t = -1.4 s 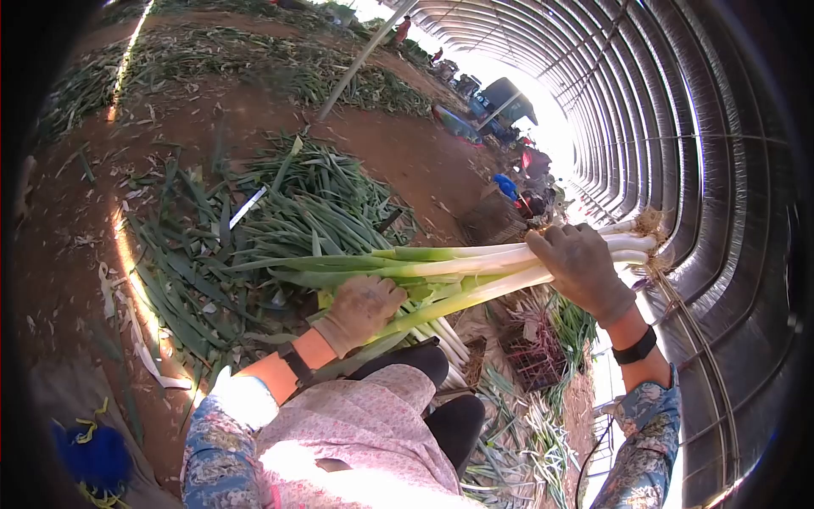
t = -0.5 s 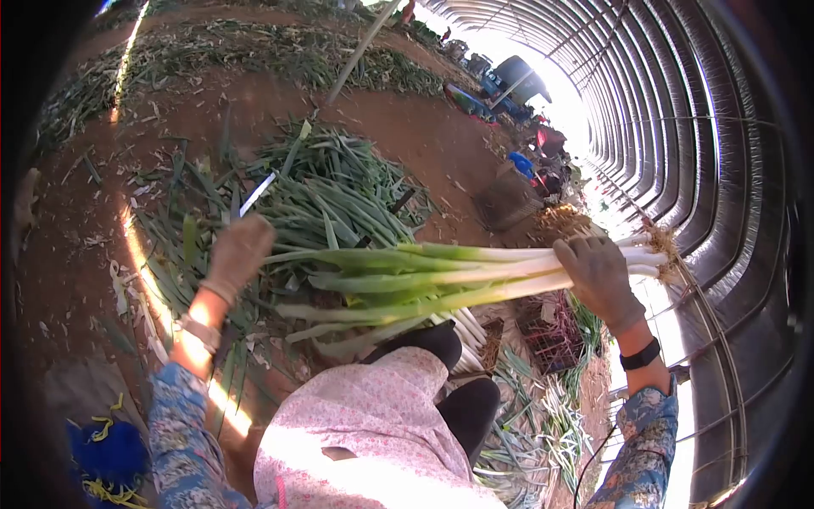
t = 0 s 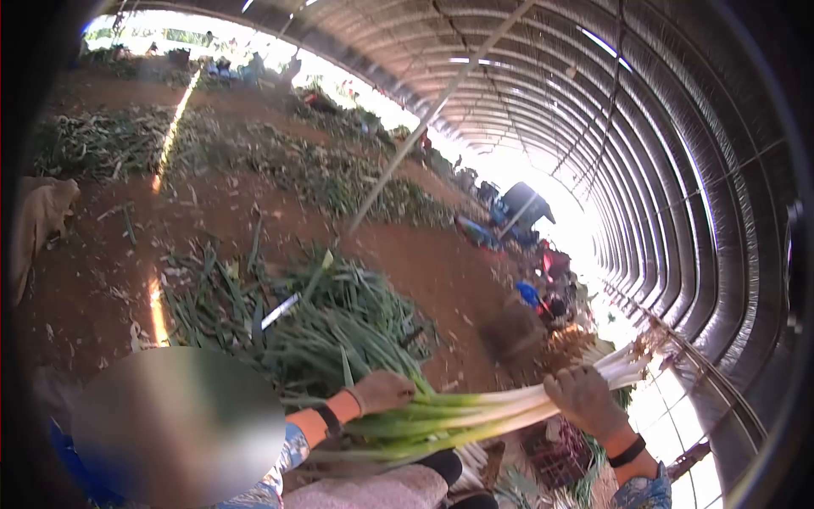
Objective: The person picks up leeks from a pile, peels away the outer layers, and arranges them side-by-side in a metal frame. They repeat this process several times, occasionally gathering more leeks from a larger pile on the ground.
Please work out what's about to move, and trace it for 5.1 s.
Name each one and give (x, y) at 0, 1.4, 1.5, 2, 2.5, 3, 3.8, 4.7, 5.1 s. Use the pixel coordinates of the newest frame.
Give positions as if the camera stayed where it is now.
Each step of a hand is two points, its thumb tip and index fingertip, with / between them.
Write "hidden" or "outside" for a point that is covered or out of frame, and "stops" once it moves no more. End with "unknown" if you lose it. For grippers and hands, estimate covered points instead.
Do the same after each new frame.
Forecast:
bunch of leeks: (477, 414) (514, 367) (504, 367) (496, 377) (502, 330) (484, 358) (460, 355) (475, 362) (475, 380)
left hand: (409, 398)/(409, 393) (411, 384)/(408, 383) (413, 385)/(412, 382) (347, 364)/(351, 370) (390, 438)/(399, 431) (416, 408)/(418, 378) (348, 368)/(331, 343) (358, 384)/(358, 373) (328, 400)/(326, 388)
right hand: (559, 391)/(553, 379) (617, 348)/(606, 330) (611, 348)/(600, 333) (583, 367)/(581, 353) (596, 315)/(583, 297) (600, 350)/(600, 340) (616, 338)/(612, 323) (617, 351)/(621, 335) (595, 371)/(599, 353)

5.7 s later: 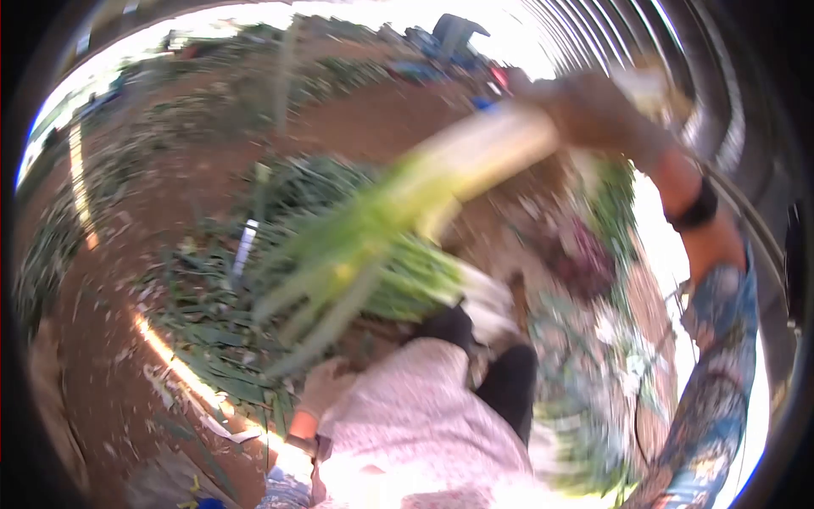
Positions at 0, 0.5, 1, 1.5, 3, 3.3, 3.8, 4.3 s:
bunch of leeks: (420, 191) (455, 164) (431, 271) (462, 281) (460, 282) (457, 283) (436, 273) (419, 272)
left hand: (352, 379)/(345, 358) (324, 150)/(351, 141) (398, 219)/(397, 196) (452, 297)/(458, 281) (482, 304)/(480, 303) (443, 285)/(443, 274) (448, 289)/(454, 274) (439, 294)/(439, 289)
right hand: (547, 116)/(514, 90) (548, 183)/(547, 158) (476, 292)/(476, 281) (483, 304)/(481, 297) (499, 307)/(503, 302) (497, 309)/(501, 304) (482, 310)/(487, 300) (481, 311)/(486, 298)

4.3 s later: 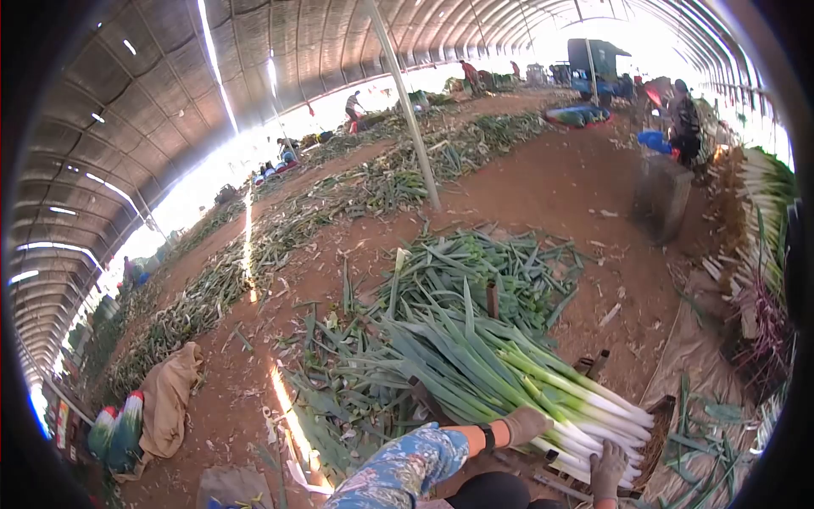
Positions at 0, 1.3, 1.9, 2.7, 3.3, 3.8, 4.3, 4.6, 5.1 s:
bunch of leeks: (534, 394) (542, 393) (539, 401) (575, 425) stops
left hand: (538, 433)/(542, 426) (533, 399)/(529, 397) (453, 357)/(464, 356) (452, 359)/(474, 349) (554, 435)/(563, 426) outside outside outside outside
right hand: (589, 459)/(605, 442) (592, 459)/(605, 443) (592, 457)/(604, 442) outside outside outside outside outside outside

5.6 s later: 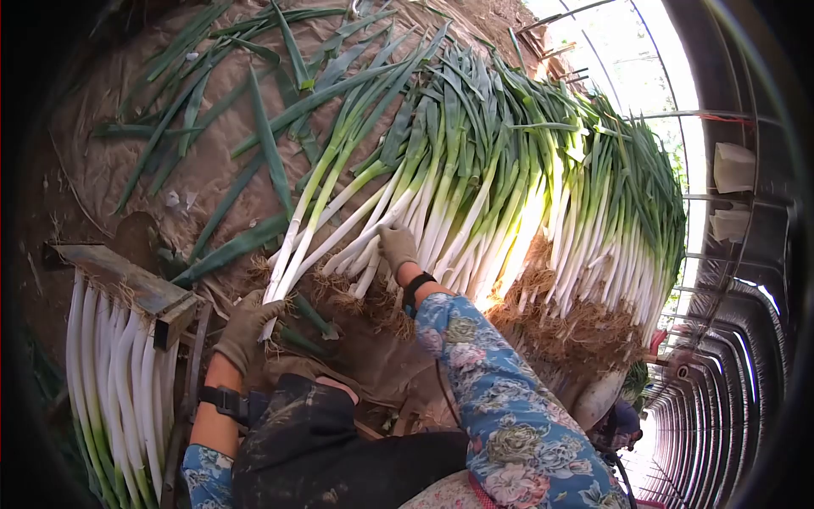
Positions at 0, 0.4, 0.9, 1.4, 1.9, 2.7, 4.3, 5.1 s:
long leek with green leaves: (305, 201) (304, 210) (315, 203) (322, 202) (288, 169) (300, 197) (297, 196) (280, 247)
long slender leek: (318, 210) (317, 222) (331, 214) (338, 202) (326, 180) (326, 206) (319, 218) (315, 286)
thick leek with roots: (478, 210) (477, 223) (436, 200) (346, 202) (361, 200) hidden hidden hidden
leek with muddy roots: hidden hidden hidden hidden hidden (441, 226) (394, 213) hidden
left hand: (278, 300)/(279, 296) (280, 302)/(282, 300) (290, 308)/(293, 300) (291, 320)/(294, 304) (226, 278)/(237, 276) (261, 311)/(266, 305) (258, 323)/(262, 314) (242, 349)/(249, 349)
right hand: (378, 223)/(385, 234) (438, 267)/(445, 272) (411, 233)/(416, 236) (306, 262)/(310, 261) (315, 250)/(319, 254) (412, 248)/(432, 235) (383, 283)/(375, 277) unknown

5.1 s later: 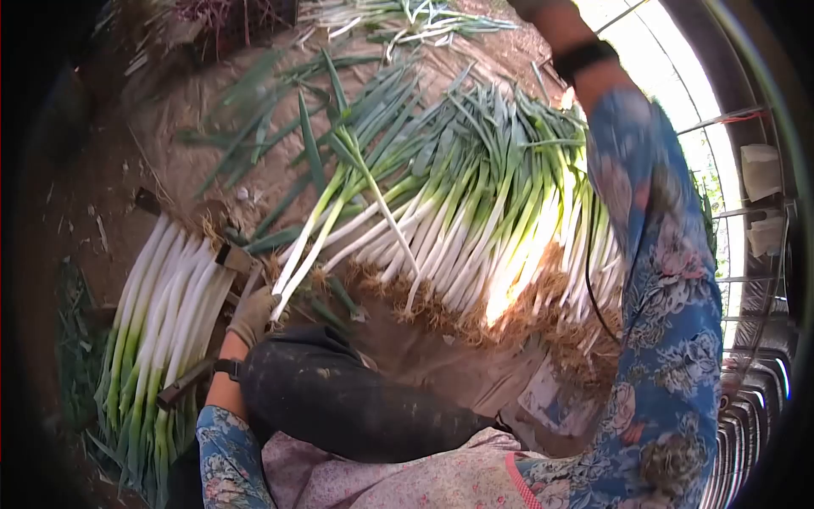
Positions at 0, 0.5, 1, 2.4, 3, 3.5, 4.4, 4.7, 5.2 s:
long leek with green leaves: (318, 214) (312, 219) (296, 238) (291, 199) (362, 209) (393, 442) hidden hidden hidden
long slender leek: (331, 221) (324, 224) (308, 247) (302, 202) (377, 220) (412, 435) hidden hidden hidden
thin pale leek: (384, 210) (376, 196) (318, 224) (314, 204) (395, 227) (468, 467) hidden hidden hidden
left hand: (279, 297)/(284, 300) (279, 303)/(287, 299) (272, 299)/(281, 302) (260, 274)/(260, 269) (268, 323)/(253, 257) unknown
right hand: outside (392, 248)/(404, 243) (315, 234)/(315, 238) (310, 257)/(302, 249) (279, 293)/(267, 255) (194, 441)/(110, 318) unknown

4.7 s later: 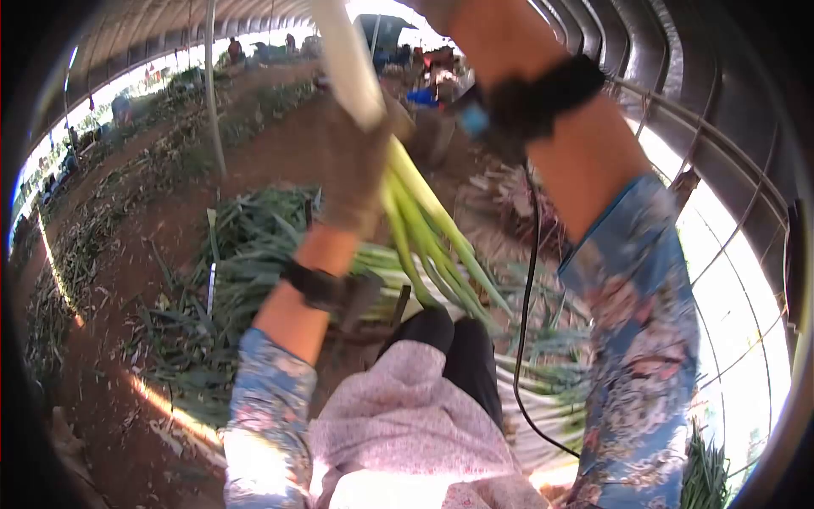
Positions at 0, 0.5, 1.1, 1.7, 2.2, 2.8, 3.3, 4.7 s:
long leek with green leaves: (394, 165) (129, 163) (391, 257) (401, 250) (394, 253) (406, 259) (391, 259) (377, 258)
long slender leek: (402, 168) (133, 153) (393, 253) (403, 247) (396, 249) (407, 254) (392, 254) (379, 252)
thin pale leek: (410, 172) (140, 145) (395, 249) (405, 244) (398, 245) (409, 250) (393, 250) (380, 248)
left hand: (389, 109)/(382, 107) (149, 50)/(133, 49) (415, 264)/(418, 256) (423, 269)/(432, 257) (377, 257)/(390, 243) (389, 257)/(388, 252) (392, 262)/(391, 258) (316, 255)/(318, 238)
right hand: (360, 32)/(379, 19) (453, 156)/(441, 132) (506, 314)/(502, 316) (442, 260)/(444, 262) (438, 257)/(443, 264) (445, 265)/(452, 270) (452, 269)/(456, 265) (452, 275)/(460, 267)

